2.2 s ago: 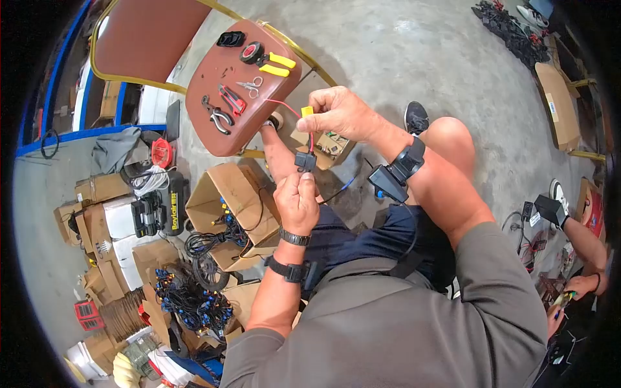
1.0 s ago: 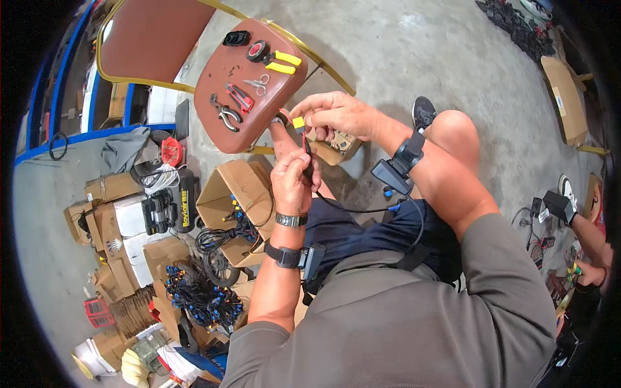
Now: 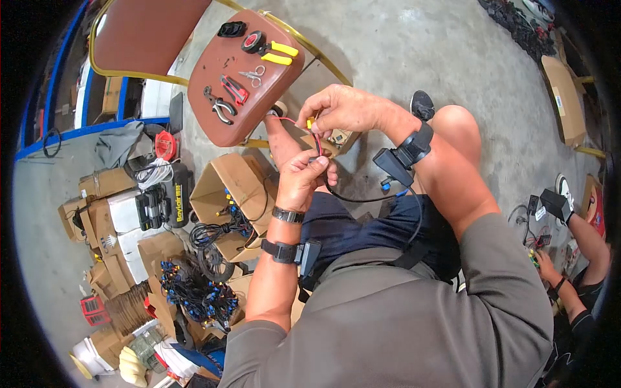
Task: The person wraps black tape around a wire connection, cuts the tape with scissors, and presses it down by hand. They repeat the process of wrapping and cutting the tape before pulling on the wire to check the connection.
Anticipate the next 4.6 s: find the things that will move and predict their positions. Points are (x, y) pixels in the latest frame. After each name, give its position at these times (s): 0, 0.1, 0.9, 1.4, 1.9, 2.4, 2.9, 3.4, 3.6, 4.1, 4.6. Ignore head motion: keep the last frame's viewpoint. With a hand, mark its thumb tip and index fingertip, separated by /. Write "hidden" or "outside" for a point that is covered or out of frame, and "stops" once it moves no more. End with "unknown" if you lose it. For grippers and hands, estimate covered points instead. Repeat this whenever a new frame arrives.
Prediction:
black cable assembly with yellow connector: (318, 160) (316, 157) (315, 149) (322, 149) (317, 149) (321, 151) (318, 160) (306, 155) (288, 148) (271, 95) (263, 102)
left hand: (323, 157)/(327, 152) (326, 154)/(328, 152) (316, 148)/(323, 147) (325, 152)/(331, 145) (324, 152)/(325, 147) (317, 146)/(326, 141) (330, 156)/(325, 151) (309, 152)/(316, 150) (288, 145)/(298, 142) (270, 102)/(282, 97) (259, 109)/(268, 96)
right hand: (315, 129)/(304, 129) (317, 129)/(307, 127) (319, 114)/(311, 112) (315, 115)/(307, 111) (313, 121)/(306, 118) (307, 119)/(308, 118) (305, 127)/(306, 126) (297, 118)/(295, 114) (303, 99)/(303, 98) (263, 61)/(264, 59) (220, 38)/(222, 36)

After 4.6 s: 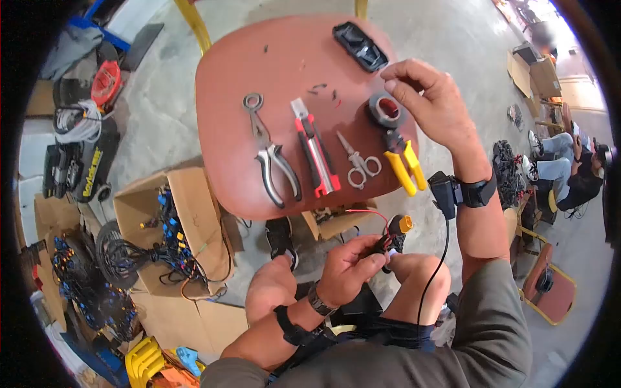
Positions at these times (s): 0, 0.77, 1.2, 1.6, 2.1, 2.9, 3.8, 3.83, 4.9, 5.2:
black cable assembly with yellow connector: (382, 246) (385, 265) (348, 261) (356, 278) (372, 267) (370, 269) (364, 270) (365, 271) (363, 263) (379, 267)
roll of black electrical tape: (386, 110) (384, 110) (429, 205) (397, 266) (403, 265) (395, 268) (392, 261) (391, 261) (398, 263) (419, 253)
left hand: (377, 256)/(386, 237) (388, 273)/(393, 262) (374, 269)/(367, 250) (382, 283)/(377, 260) (389, 271)/(391, 252) (384, 271)/(388, 255) (382, 273)/(381, 255) (383, 274)/(383, 256) (378, 272)/(375, 239) (382, 272)/(385, 238)
right hand: (392, 87)/(389, 79) (393, 137)/(397, 115) (436, 248)/(440, 231) (402, 291)/(408, 280) (410, 289)/(415, 278) (405, 292)/(409, 281) (404, 280)/(404, 271) (403, 280)/(403, 270) (420, 287)/(410, 270) (438, 277)/(430, 258)

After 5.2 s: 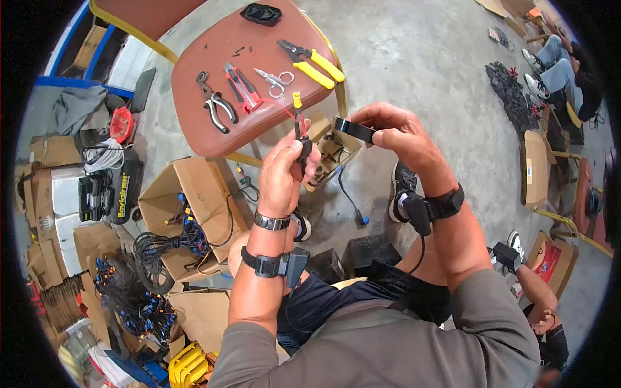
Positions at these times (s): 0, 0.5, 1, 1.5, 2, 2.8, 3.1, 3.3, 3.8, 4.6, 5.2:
black cable assembly with yellow connector: (304, 149) (337, 158) (333, 156) (331, 154) (331, 153) (331, 152) (331, 152) (332, 152) (332, 152) (334, 156) (335, 157)
roll of black electrical tape: (356, 131) (361, 142) stops
left hand: (295, 143)/(306, 124) (330, 160)/(336, 133) (327, 160)/(329, 133) (326, 158)/(329, 132) (326, 157)/(329, 134) (329, 159)/(332, 130) (329, 158)/(332, 130) (329, 157)/(333, 131) (330, 159)/(333, 131) (335, 163)/(335, 132) (337, 164)/(339, 134)
right hand: (375, 138)/(356, 122) (378, 151)/(349, 126) (370, 148)/(348, 128) (371, 148)/(349, 132) (372, 148)/(351, 133) (373, 144)/(350, 132) (372, 142)/(350, 131) (370, 141)/(351, 131) (369, 144)/(349, 134) (371, 143)/(352, 131) (369, 147)/(350, 135)

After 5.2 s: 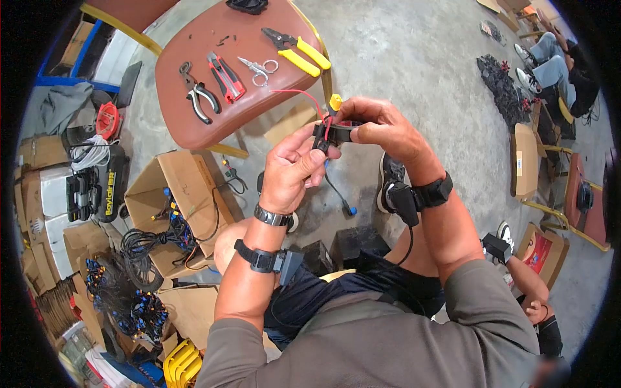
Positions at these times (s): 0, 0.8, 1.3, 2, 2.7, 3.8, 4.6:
black cable assembly with yellow connector: (320, 145) (317, 139) (312, 135) (312, 138) (320, 145) (320, 164) (335, 193)
roll of black electrical tape: (345, 131) (349, 129) (344, 133) (338, 134) (347, 138) (335, 143) (351, 163)
left hand: (322, 152)/(324, 121) (315, 147)/(318, 121) (310, 141)/(307, 119) (314, 143)/(308, 126) (322, 151)/(318, 131) (332, 173)/(324, 161) (345, 209)/(340, 193)
right hand: (355, 135)/(336, 123) (357, 131)/(334, 118) (353, 136)/(330, 123) (352, 133)/(325, 126) (347, 130)/(328, 125) (338, 158)/(321, 130) (340, 164)/(349, 155)

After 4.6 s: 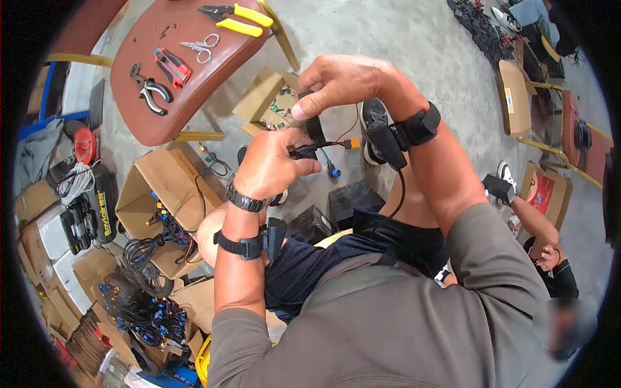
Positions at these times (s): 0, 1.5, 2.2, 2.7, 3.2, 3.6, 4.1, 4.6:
black cable assembly with yellow connector: (303, 152) (261, 114) (251, 103) (246, 102) (261, 106) (268, 105) (279, 123) (293, 139)
roll of black electrical tape: (310, 114) (280, 107) (281, 94) (280, 99) (284, 95) (287, 93) (283, 101) (300, 94)
left hand: (316, 166)/(309, 150) (255, 124)/(261, 98) (243, 109)/(250, 89) (238, 109)/(243, 90) (276, 108)/(262, 88) (274, 111)/(263, 88) (283, 130)/(277, 115) (303, 151)/(293, 133)
right hand: (295, 117)/(309, 107) (275, 82)/(257, 85) (272, 95)/(264, 98) (278, 101)/(275, 104) (285, 100)/(287, 107) (281, 108)/(285, 107) (292, 126)/(280, 97) (299, 107)/(300, 94)

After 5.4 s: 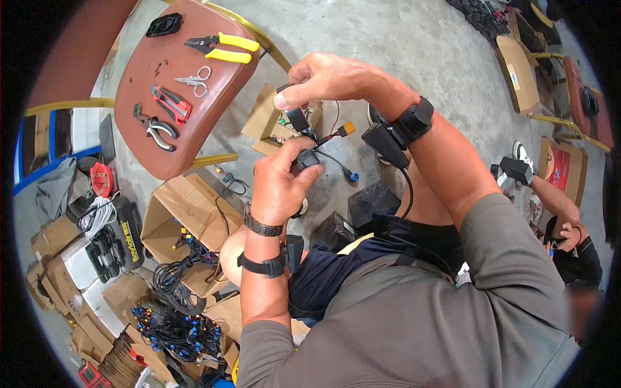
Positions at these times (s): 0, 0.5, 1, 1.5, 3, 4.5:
black cable assembly with yellow connector: (306, 160) (311, 160) (298, 162) (275, 148) (250, 142) (266, 132)
roll of black electrical tape: (293, 112) (300, 112) (317, 155) (297, 149) (306, 143) (311, 135)
left hand: (318, 170)/(310, 147) (325, 171)/(318, 141) (315, 175)/(308, 144) (289, 157)/(280, 130) (260, 145)/(245, 122) (259, 128)/(262, 118)
right hand: (277, 107)/(307, 103) (277, 101)/(313, 104) (288, 130)/(311, 145) (275, 129)/(269, 134) (274, 136)/(284, 138) (276, 124)/(285, 132)

